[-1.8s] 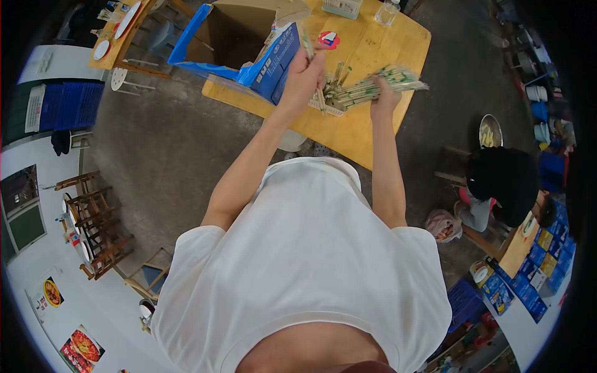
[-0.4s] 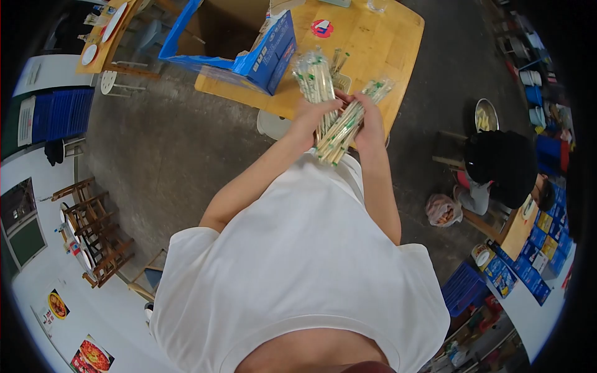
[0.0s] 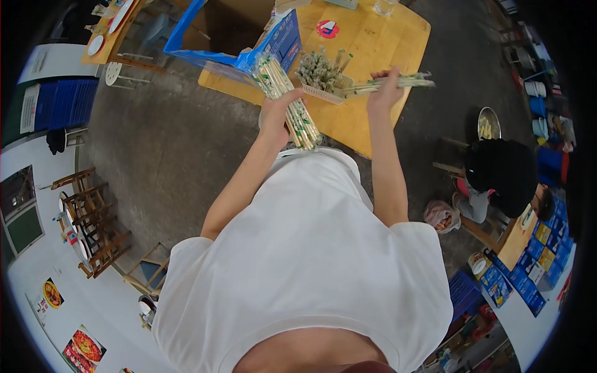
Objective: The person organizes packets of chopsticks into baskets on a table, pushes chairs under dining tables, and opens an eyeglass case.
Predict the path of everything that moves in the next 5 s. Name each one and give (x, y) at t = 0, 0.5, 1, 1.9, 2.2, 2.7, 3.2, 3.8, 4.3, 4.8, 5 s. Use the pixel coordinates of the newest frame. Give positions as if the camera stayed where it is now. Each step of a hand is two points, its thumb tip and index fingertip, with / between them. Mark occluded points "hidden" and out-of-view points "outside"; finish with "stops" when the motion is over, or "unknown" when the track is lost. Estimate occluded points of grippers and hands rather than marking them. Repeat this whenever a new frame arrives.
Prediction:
large bundle of wrapped chopsticks: (287, 101) (285, 105) (305, 114) (365, 127) (361, 124) (324, 112) (330, 117) (335, 121) (349, 125) (352, 132) (352, 131)
small bundle of wrapped chopsticks: (387, 85) (350, 79) (375, 91) hidden hidden hidden hidden hidden hidden hidden hidden
small bundle of wrapped chopsticks: hidden hidden hidden (388, 124) (386, 119) (408, 103) (394, 96) (370, 90) hidden hidden hidden
left hand: (301, 92)/(294, 88) (299, 97)/(293, 92) (320, 122)/(317, 108) (384, 118)/(377, 112) (378, 117)/(376, 107) (335, 99)/(332, 100) (342, 105)/(338, 104) (342, 104)/(344, 102) (364, 112)/(369, 110) (363, 120)/(367, 116) (367, 121)/(369, 116)
right hand: (396, 69)/(389, 73) (342, 88)/(345, 82) (368, 103)/(370, 104) (384, 104)/(375, 103) (377, 102)/(370, 101) (414, 88)/(402, 92) (389, 84)/(387, 91) (362, 106)/(364, 99) (360, 97)/(358, 107) (369, 106)/(366, 107) (373, 111)/(369, 111)

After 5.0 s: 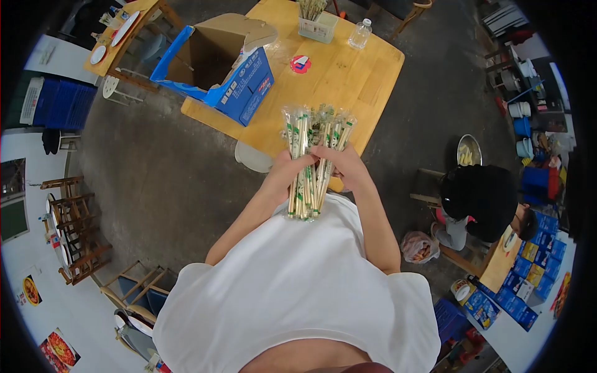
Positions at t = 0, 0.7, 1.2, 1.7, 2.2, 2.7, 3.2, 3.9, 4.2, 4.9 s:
large bundle of wrapped chopsticks: (300, 163) (264, 151) (275, 147) (284, 147) (285, 148) (263, 152) (270, 150) (303, 155) (300, 156) (295, 155)
small bundle of wrapped chopsticks: (331, 157) (361, 134) hidden hidden hidden hidden hidden hidden hidden hidden
small bundle of wrapped chopsticks: hidden hidden hidden hidden hidden hidden hidden hidden (330, 151) (366, 134)
left hand: (314, 154)/(318, 148) (276, 139)/(273, 140) (292, 147)/(284, 137) (301, 141)/(291, 134) (302, 139)/(293, 135) (279, 146)/(270, 140) (283, 137)/(276, 135) (317, 142)/(325, 141) (311, 143)/(317, 143) (298, 136)/(304, 143)
right hand: (321, 144)/(319, 143) (360, 123)/(359, 130) (328, 145)/(346, 131) (315, 137)/(317, 117) (330, 132)/(337, 121) (332, 141)/(341, 130) (306, 136)/(311, 131) (314, 129)/(311, 138) (328, 129)/(324, 136) (374, 116)/(372, 112)

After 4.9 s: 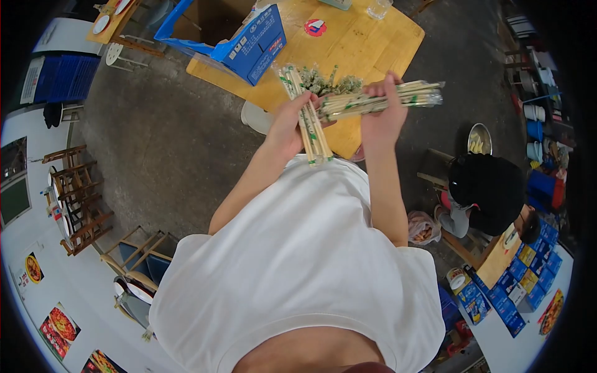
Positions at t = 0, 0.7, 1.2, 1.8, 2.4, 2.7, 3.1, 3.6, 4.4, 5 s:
large bundle of wrapped chopsticks: (304, 114) (269, 112) (286, 105) (280, 106) (268, 104) (276, 102) (316, 115) (331, 117) (375, 114) hidden
small bundle of wrapped chopsticks: (382, 98) (380, 122) (344, 90) hidden hidden hidden hidden hidden hidden hidden
left hand: (309, 94)/(316, 102) (269, 95)/(273, 100) (299, 101)/(298, 100) (294, 99)/(291, 95) (277, 89)/(279, 88) (277, 85)/(285, 83) (324, 97)/(337, 111) (335, 97)/(345, 114) (335, 121)/(335, 109) (307, 121)/(295, 102)
right hand: (392, 80)/(391, 76) (368, 110)/(366, 114) (330, 96)/(335, 95) (331, 89)/(342, 78) (325, 91)/(329, 75) (334, 82)/(340, 68) (326, 83)/(309, 90) (341, 85)/(328, 95) (380, 102)/(375, 104) (341, 113)/(359, 94)

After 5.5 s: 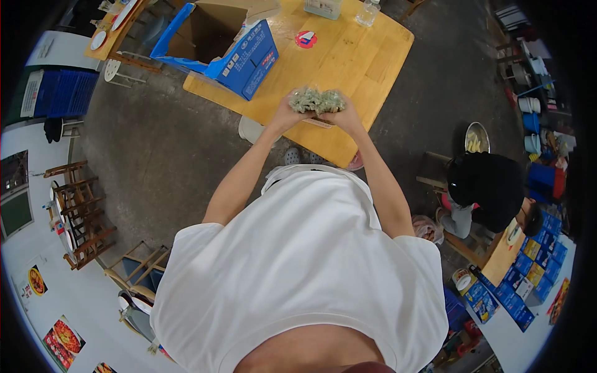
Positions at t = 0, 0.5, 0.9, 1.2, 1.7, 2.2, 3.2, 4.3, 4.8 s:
pinkish-white slotted plastic basket: (317, 114) (317, 113) (328, 108) (350, 97) (354, 92) (354, 74) (350, 71) stops
pale green plastic basket: (323, 7) (323, 7) (323, 7) (323, 7) (323, 14) (305, 91) (298, 96) stops
left hand: (318, 116)/(311, 87) (312, 124)/(306, 90) (307, 106)/(309, 77) (324, 37)/(327, 22) (332, 19)/(329, 19) (312, 109)/(310, 103) (306, 127)/(302, 116) (359, 82)/(367, 59) (359, 82)/(362, 61)
right hand: (322, 118)/(325, 94) (324, 126)/(329, 99) (342, 125)/(344, 107) (352, 121)/(358, 108) (355, 120)/(364, 109) (360, 97)/(372, 88) (366, 72)/(371, 67) (382, 61)/(383, 59) (371, 70)/(375, 67)

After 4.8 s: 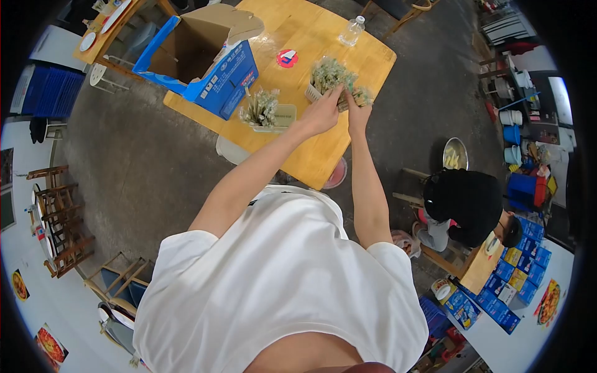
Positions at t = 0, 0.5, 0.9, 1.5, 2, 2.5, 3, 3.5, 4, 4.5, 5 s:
bundle of wrapped chopsticks: (358, 96) (353, 99) (351, 98) (388, 108) (371, 137) (353, 133) (353, 130) (302, 132) (323, 121) (288, 107) (288, 100)
left hand: (336, 107)/(341, 85) (334, 106)/(340, 85) (333, 107)/(338, 85) (328, 106)/(340, 91) (320, 111)/(338, 115) (315, 122)/(327, 126) (310, 123)/(321, 125) (324, 142)/(318, 140) (299, 131)/(300, 125) (274, 139)/(272, 125) (267, 127)/(256, 94)
right hand: (349, 94)/(353, 91) (344, 102)/(347, 96) (341, 97)/(344, 93) (391, 95)/(392, 96) (387, 127)/(387, 126) (330, 131)/(339, 123) (316, 137)/(320, 132) (324, 161)/(315, 138) (332, 102)/(332, 101) (289, 97)/(294, 94) (265, 133)/(274, 113)

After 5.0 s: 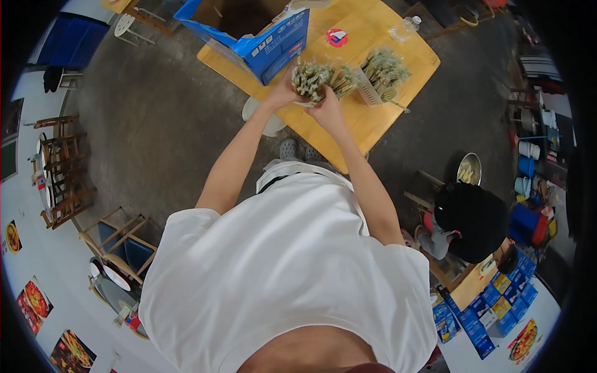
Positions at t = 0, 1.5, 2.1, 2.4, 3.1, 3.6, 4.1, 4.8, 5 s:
left hand: (311, 101)/(305, 65) (308, 106)/(301, 77) (296, 125)/(282, 97) (287, 129)/(274, 106) (294, 129)/(283, 105) (291, 126)/(282, 106) (284, 130)/(275, 111) stops
right hand: (308, 106)/(321, 88) (326, 103)/(335, 84) (384, 80)/(396, 77) (397, 89)/(404, 86) (393, 93)/(402, 87) (378, 89)/(381, 85) (374, 70)/(383, 71) (366, 64)/(374, 70) (371, 65)/(378, 68)

